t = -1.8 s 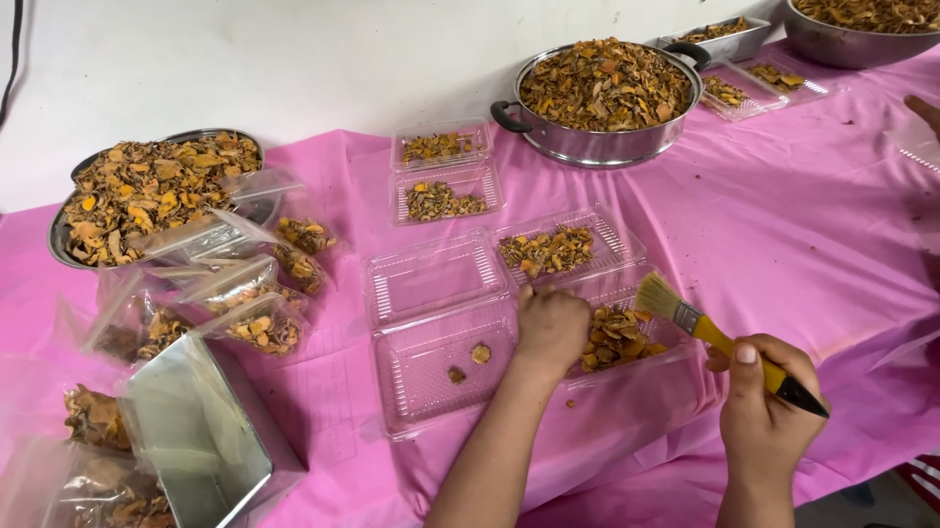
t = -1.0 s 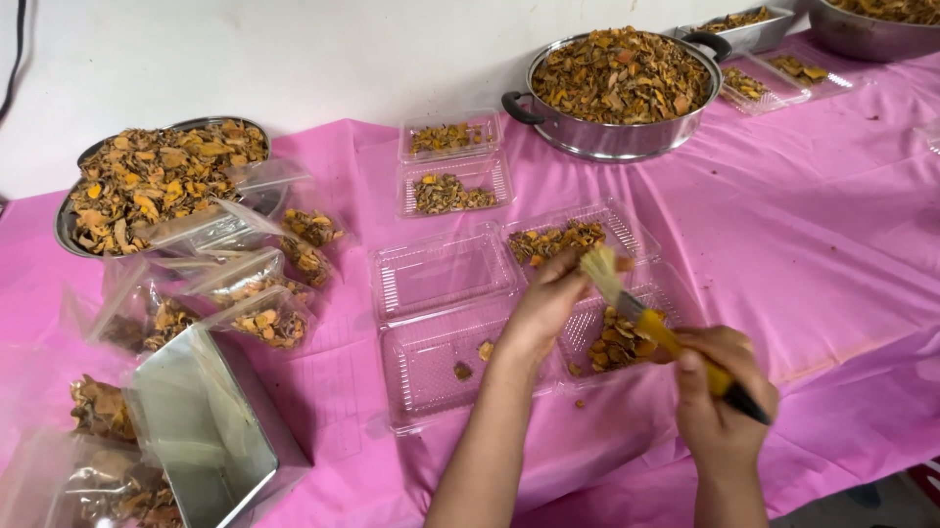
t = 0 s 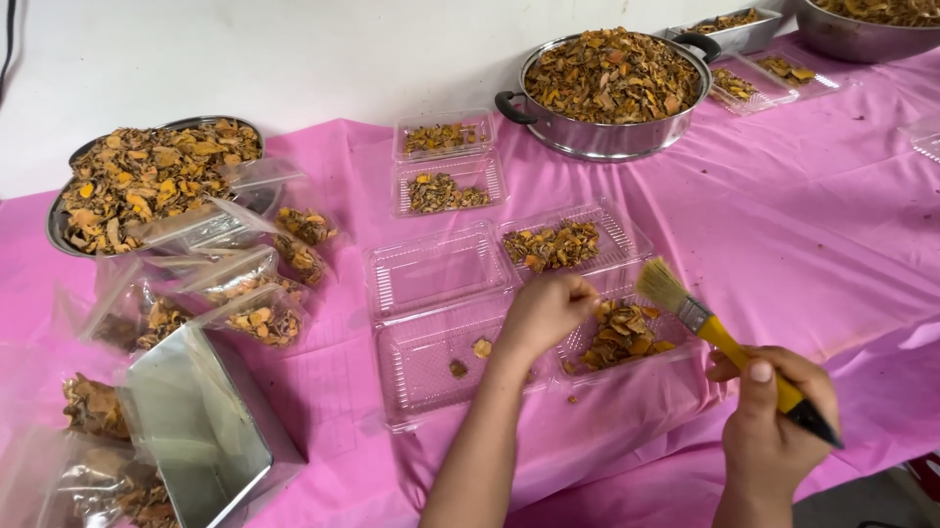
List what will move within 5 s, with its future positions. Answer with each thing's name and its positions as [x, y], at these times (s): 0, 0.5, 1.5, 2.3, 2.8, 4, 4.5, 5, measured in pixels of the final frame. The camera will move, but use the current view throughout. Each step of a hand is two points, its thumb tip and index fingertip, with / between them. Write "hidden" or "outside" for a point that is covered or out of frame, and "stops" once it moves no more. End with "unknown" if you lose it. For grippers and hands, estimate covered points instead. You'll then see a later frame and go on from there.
yellow-handled paintbrush: [730, 346] [649, 357] [678, 358] [701, 353] [723, 347] [690, 353] [709, 351] [736, 349]
small dried turmeric chip: [599, 305] [586, 282] hidden hidden hidden hidden hidden hidden
small pale dried slice: hidden hidden [595, 296] [504, 355] stops
round orange dried slice: hidden hidden hidden hidden hidden [577, 266] [513, 321] [451, 374]
left hand: [596, 301]/[598, 312] [585, 286]/[587, 284] [590, 298]/[588, 308] [514, 331]/[502, 347] [595, 345]/[590, 352] [568, 264]/[588, 268] [497, 305]/[496, 313] [599, 343]/[600, 334]
right hand: [752, 368]/[751, 355] [664, 357]/[666, 364] [698, 359]/[695, 363] [716, 357]/[713, 350] [742, 339]/[741, 344] [714, 371]/[707, 354] [739, 368]/[732, 358] [771, 360]/[764, 360]

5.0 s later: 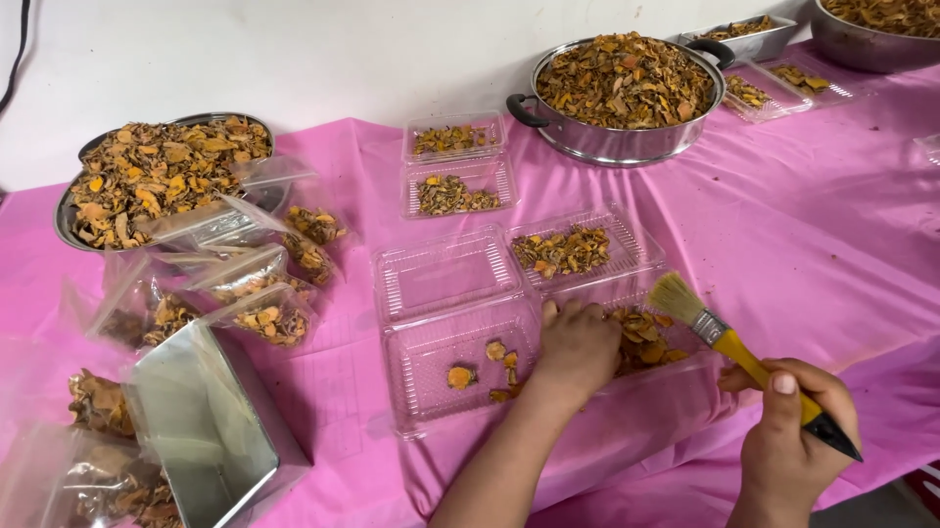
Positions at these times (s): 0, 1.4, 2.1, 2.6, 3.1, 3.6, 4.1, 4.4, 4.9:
yellow-handled paintbrush: [746, 359] [749, 358] [737, 358] [668, 370] [702, 366] [718, 360] [710, 375] stops
dried turmeric chip: hidden hidden [606, 292] [583, 279] hidden hidden hidden hidden hidden
dried turmeric chip: hidden hidden hidden hidden hidden hidden [601, 293] [592, 289] [520, 309]
left hand: [605, 349]/[606, 340] [539, 311]/[516, 351] [602, 308]/[613, 281] [581, 277]/[575, 254] [516, 303]/[523, 295] [559, 360]/[570, 367] [601, 298]/[603, 293] [595, 293]/[600, 286] [536, 350]/[532, 326]
right hand: [783, 371]/[774, 370] [783, 370]/[772, 366] [761, 377]/[751, 370] [704, 376]/[690, 363] [720, 374]/[710, 358] [741, 368]/[727, 357] [731, 395]/[718, 378] [736, 394]/[725, 380] [730, 378]/[718, 370]

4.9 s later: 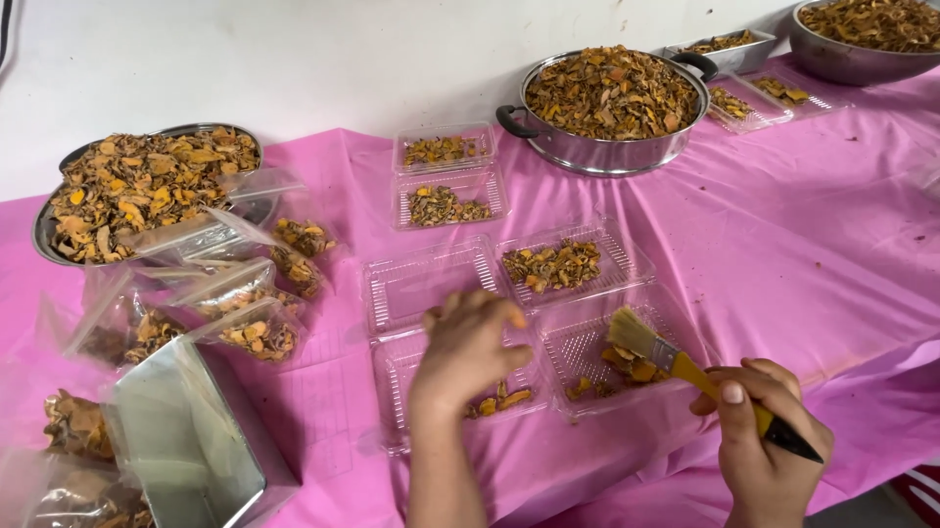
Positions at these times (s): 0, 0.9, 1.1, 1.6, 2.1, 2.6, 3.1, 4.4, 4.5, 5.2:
yellow-handled paintbrush: [707, 383] [716, 395] [694, 407] [712, 392] [718, 388] [686, 400] [723, 384] [727, 398] [714, 391] [684, 378]
left hand: [532, 359]/[527, 335] [595, 317]/[597, 280] [592, 315]/[599, 297] [528, 338]/[514, 365] [562, 393]/[575, 404] [587, 324]/[592, 305] [497, 352]/[507, 340] [591, 326]/[598, 317] [594, 329]/[599, 323] [571, 356]/[587, 366]
right hand: [726, 385]/[713, 377] [738, 412]/[719, 402] [725, 405]/[703, 414] [736, 393]/[715, 390] [747, 389]/[731, 389] [711, 393]/[690, 398] [745, 389]/[730, 388] [754, 429]/[737, 403] [750, 431]/[735, 398] [701, 372]/[695, 374]

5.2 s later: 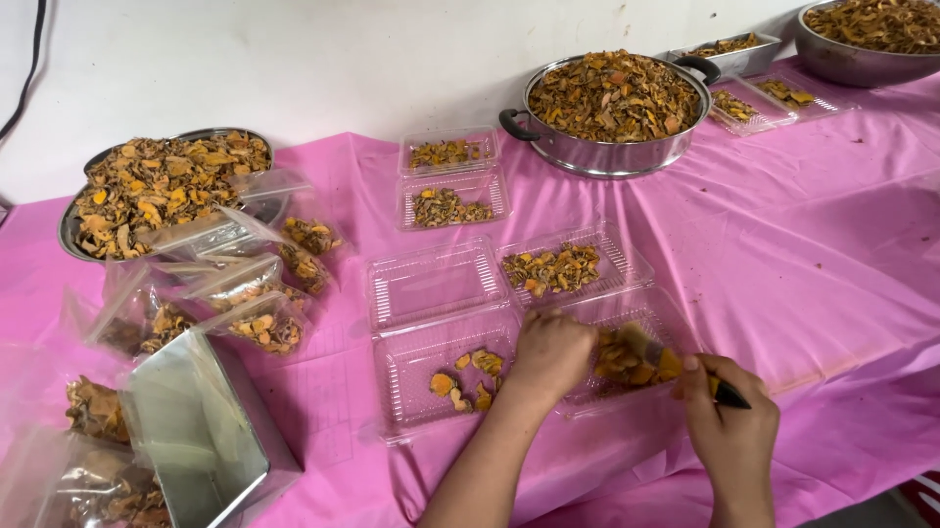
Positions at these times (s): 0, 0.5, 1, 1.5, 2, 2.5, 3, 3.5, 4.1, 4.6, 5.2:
yellow-handled paintbrush: [674, 365] [704, 365] [710, 368] [684, 373] [706, 375] [740, 372] [748, 383] [749, 381] [702, 379] [697, 377] [726, 378]
dried turmeric chip: hidden hidden [614, 332] [602, 313] [597, 306] hidden hidden hidden hidden hidden hidden
dried turmeric chip: hidden hidden hidden hidden hidden hidden hidden hidden [607, 318] [497, 361] hidden
left hand: [566, 346]/[582, 355] [578, 341]/[588, 333] [604, 331]/[603, 335] [597, 315]/[602, 296] [590, 313]/[596, 298] [453, 362]/[470, 365] [559, 372]/[549, 344] [568, 353]/[563, 347] [605, 323]/[593, 338] [494, 347]/[483, 364] [581, 364]/[578, 380]
right hand: [691, 359]/[686, 361] [717, 355]/[711, 359] [724, 366]/[715, 366] [716, 381]/[698, 380] [729, 383]/[712, 376] [761, 371]/[746, 373] [770, 372]/[754, 378] [770, 369]/[752, 378] [730, 388]/[716, 380] [720, 384]/[705, 385] [758, 380]/[747, 380]

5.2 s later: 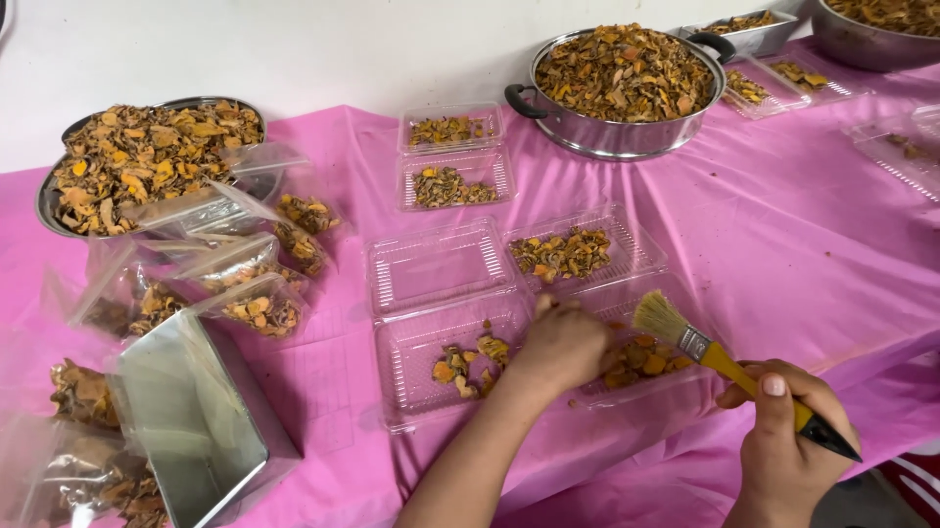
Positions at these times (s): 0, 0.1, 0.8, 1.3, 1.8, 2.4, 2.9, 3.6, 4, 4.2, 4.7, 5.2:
yellow-handled paintbrush: [737, 374] [744, 378] [740, 365] [706, 360] [723, 369] [755, 368] [676, 377] [648, 361] [639, 383] [712, 365] [732, 362] [724, 382]
large orange dried slice: hidden [607, 348] [598, 271] [604, 284] [542, 315] hidden hidden hidden hidden hidden hidden hidden
large tan dried slice: hidden hidden hidden hidden hidden hidden [601, 291] [579, 284] [575, 276] [531, 361] hidden hidden
left hand: [585, 355]/[581, 372] [607, 342]/[593, 358] [588, 277]/[601, 279] [590, 292]/[608, 276] [533, 308]/[535, 322] [589, 365]/[583, 369] [586, 294]/[593, 288] [576, 286]/[596, 276] [569, 278]/[590, 270] [529, 345]/[529, 348] [563, 363]/[570, 362] [599, 293]/[608, 279]
right hand: [771, 377]/[758, 376] [778, 380]/[764, 381] [775, 379]/[757, 369] [760, 390]/[740, 377] [773, 389]/[750, 376] [799, 383]/[778, 371] [706, 383]/[694, 387] [691, 396]/[669, 382] [664, 389]/[653, 388] [732, 372]/[718, 371] [756, 365]/[745, 366] [752, 403]/[736, 388]

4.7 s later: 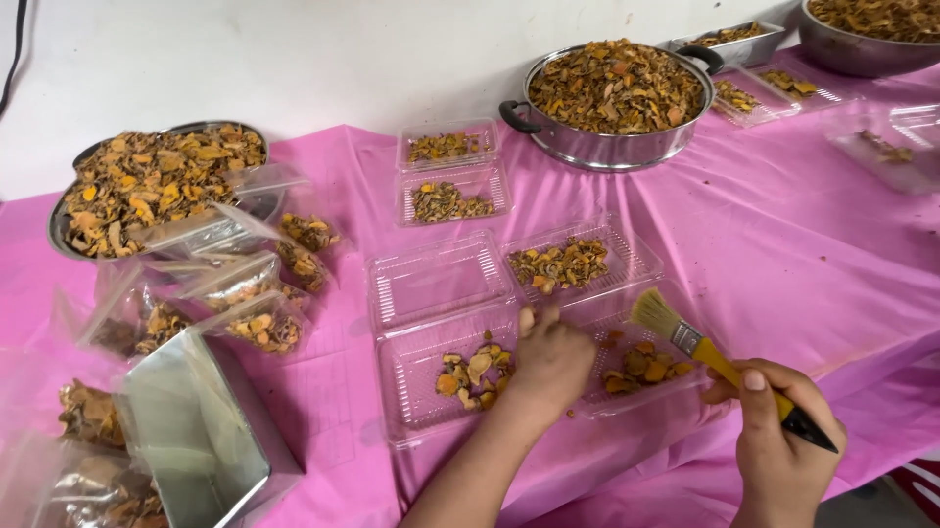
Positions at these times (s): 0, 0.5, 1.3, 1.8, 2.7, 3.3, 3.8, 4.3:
yellow-handled paintbrush: [726, 368] [716, 388] [747, 377] [724, 384] [775, 396] [704, 400] [687, 381] [684, 380]
dried turmeric chip: hidden hidden hidden hidden hidden [595, 308] [600, 319] [546, 324]
left hand: [561, 373]/[567, 373] [591, 302]/[600, 289] [601, 349]/[609, 346] [609, 323]/[623, 313] [581, 369]/[568, 367] [601, 320]/[595, 332] [599, 327]/[607, 330] [544, 330]/[535, 347]
right hand: [749, 370]/[739, 371] [744, 408]/[728, 394] [777, 373]/[763, 379] [745, 391]/[734, 391] [810, 391]/[798, 400] [726, 399]/[714, 400] [703, 399]/[699, 389] [696, 394]/[692, 389]

